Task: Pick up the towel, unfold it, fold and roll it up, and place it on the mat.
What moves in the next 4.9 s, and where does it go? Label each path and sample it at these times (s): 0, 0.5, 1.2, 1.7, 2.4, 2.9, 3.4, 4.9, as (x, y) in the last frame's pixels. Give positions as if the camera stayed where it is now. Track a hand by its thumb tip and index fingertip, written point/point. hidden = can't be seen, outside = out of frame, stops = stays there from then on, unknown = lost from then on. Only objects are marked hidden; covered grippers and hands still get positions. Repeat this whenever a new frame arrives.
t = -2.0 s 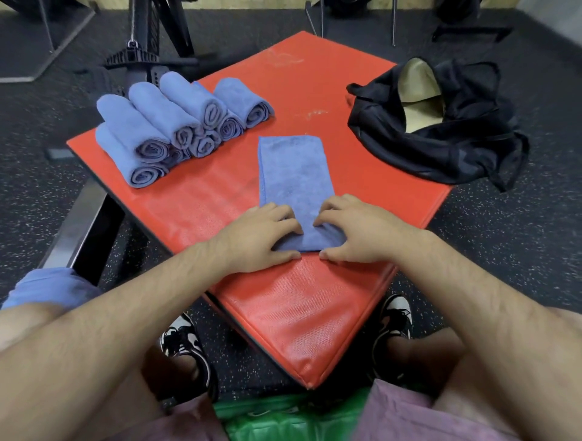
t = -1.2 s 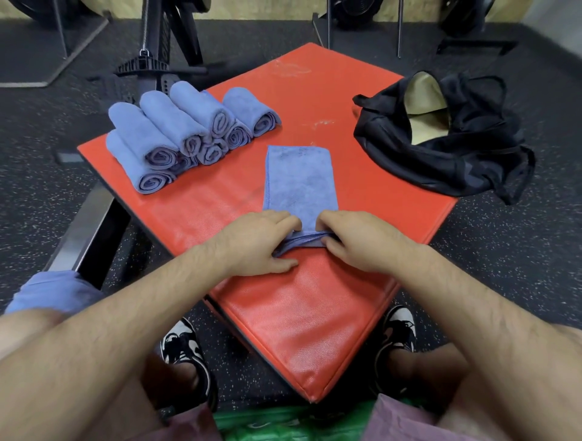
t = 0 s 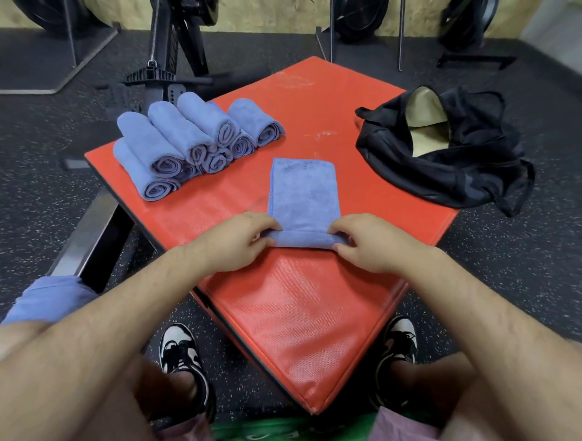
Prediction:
blue microfiber towel: (304, 206) (307, 211) (305, 216) (306, 210) (306, 214) (305, 230) (307, 216) (294, 94)
left hand: (270, 241)/(279, 233) (272, 230)/(281, 232) (278, 231)/(283, 222) (284, 238)/(287, 214) (289, 229)/(294, 208) (284, 236)/(297, 208) (291, 227)/(302, 198) (278, 100)/(266, 78)
right hand: (336, 243)/(330, 236) (340, 234)/(332, 239) (339, 234)/(332, 230) (330, 240)/(330, 225) (329, 213)/(321, 206) (326, 238)/(320, 220) (321, 218)/(311, 204) (318, 133)/(314, 97)

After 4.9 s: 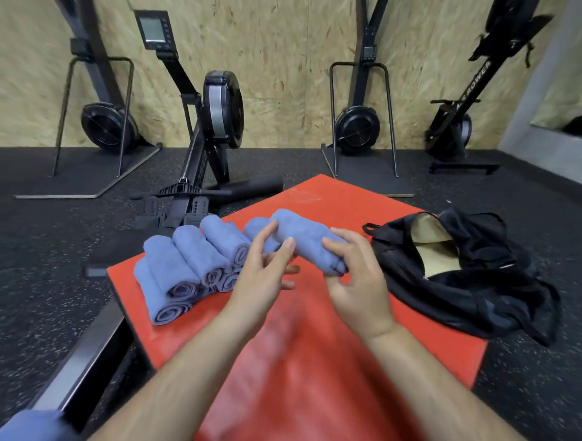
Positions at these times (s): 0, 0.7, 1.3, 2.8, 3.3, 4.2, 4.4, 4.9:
blue microfiber towel: (308, 240) (274, 245) (264, 223) (250, 226) stops
blue microfiber towel: (35, 427) (35, 427) (35, 427) outside outside (13, 384) (96, 327) (252, 347)
left hand: (294, 244)/(283, 223) (265, 252)/(253, 220) (239, 247)/(234, 239) outside outside outside (47, 294)/(52, 263) (267, 264)/(269, 268)
right hand: (331, 268)/(326, 242) (286, 268)/(280, 246) (267, 226)/(262, 216) outside/(4, 406) outside (5, 323)/outside (77, 263)/(47, 252) (288, 300)/(278, 263)

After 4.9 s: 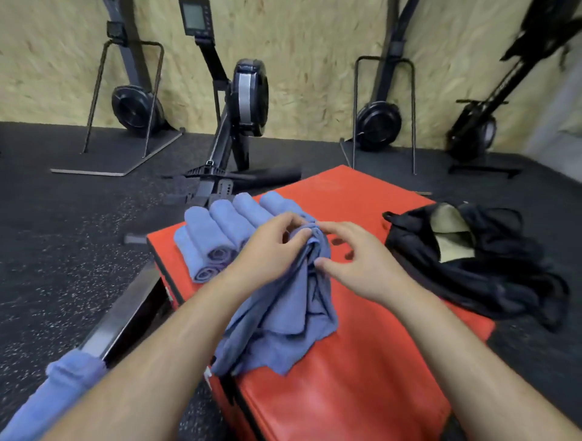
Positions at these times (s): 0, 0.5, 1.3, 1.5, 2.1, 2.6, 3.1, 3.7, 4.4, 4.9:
blue microfiber towel: (284, 305) (330, 295) (334, 301) (338, 295) (341, 302) (360, 307) (357, 302) (346, 295) (346, 274) (385, 283)
left hand: (306, 229)/(308, 233) (319, 267)/(317, 260) (343, 256)/(343, 244) (348, 262)/(355, 233) (358, 231)/(345, 212) (384, 294)/(367, 281) (365, 261)/(359, 267) (303, 223)/(302, 235) (293, 188)/(298, 196) (282, 86)/(277, 94)
right hand: (322, 262)/(314, 230) (399, 250)/(395, 249) (364, 279)/(358, 253) (364, 265)/(357, 259) (394, 257)/(401, 242) (384, 309)/(403, 314) (419, 276)/(419, 280) (442, 267)/(425, 256) (460, 258)/(441, 235) (524, 157)/(513, 141)

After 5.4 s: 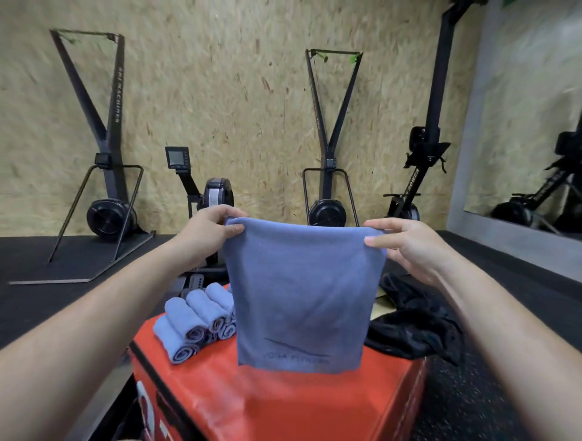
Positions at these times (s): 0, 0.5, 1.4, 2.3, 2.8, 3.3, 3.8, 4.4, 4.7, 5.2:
blue microfiber towel: (304, 296) (294, 321) (298, 341) (300, 368) (300, 397) (301, 412) (299, 409) (299, 406) (300, 403) (303, 396)
left hand: (240, 228)/(247, 221) (245, 229)/(238, 236) (248, 358)/(244, 364) (291, 397)/(285, 375) (294, 410)/(287, 386) (291, 353)/(284, 340) (270, 337)/(261, 339) (255, 341)/(251, 340) (259, 334)/(258, 334) (261, 328)/(261, 329)
right hand: (366, 243)/(364, 227) (354, 242)/(354, 245) (353, 370)/(349, 368) (309, 405)/(318, 378) (303, 423)/(312, 390) (318, 358)/(322, 341) (319, 344)/(324, 338) (338, 336)/(338, 338) (343, 335)/(343, 337) (341, 328)/(342, 331)

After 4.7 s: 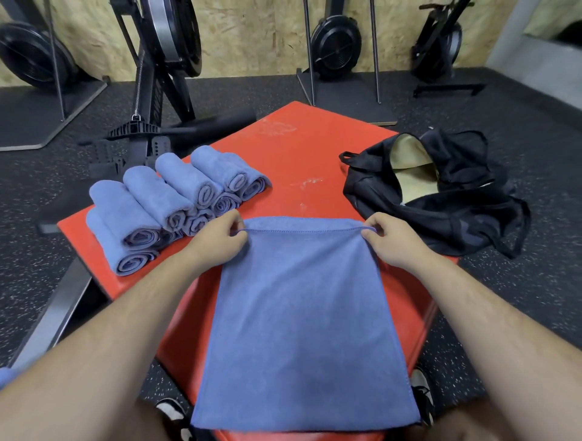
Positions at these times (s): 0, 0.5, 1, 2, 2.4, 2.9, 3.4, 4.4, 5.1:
blue microfiber towel: (304, 320) (307, 304) (306, 299) (313, 298) (317, 201) (319, 243) (299, 223) (300, 319) (295, 280)
left hand: (241, 233)/(240, 233) (245, 221)/(245, 223) (244, 214)/(240, 218) (214, 201)/(202, 202) (157, 59)/(153, 69) outside/(30, 22) (136, 86)/(129, 98) (209, 281)/(202, 288) (225, 244)/(223, 248)
right hand: (366, 231)/(366, 234) (362, 219)/(362, 223) (360, 209)/(362, 213) (422, 190)/(416, 191) (502, 67)/(487, 67) outside (460, 98)/(448, 103) (391, 278)/(388, 278) (357, 240)/(357, 243)

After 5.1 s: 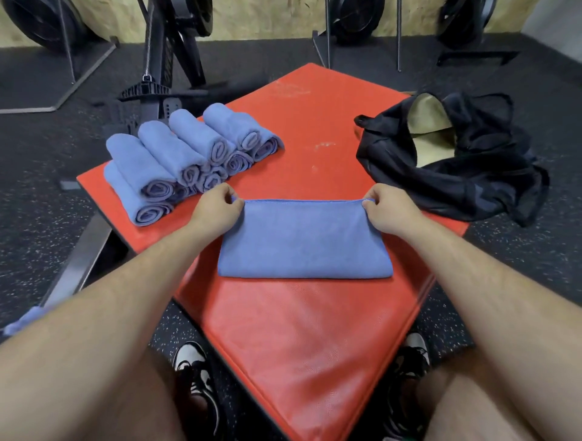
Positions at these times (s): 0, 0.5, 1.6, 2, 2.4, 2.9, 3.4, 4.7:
left hand: (237, 201)/(235, 204) (297, 230)/(292, 212) (295, 227)/(286, 226) (293, 248)/(293, 231) (290, 303)/(292, 285) (286, 287)/(289, 277) (275, 289)/(282, 273) (268, 273)/(274, 262)
right hand: (367, 201)/(367, 205) (306, 230)/(310, 208) (316, 232)/(311, 222) (309, 252)/(307, 230) (309, 292)/(311, 285) (305, 314)/(316, 288) (327, 287)/(326, 280) (353, 279)/(340, 265)

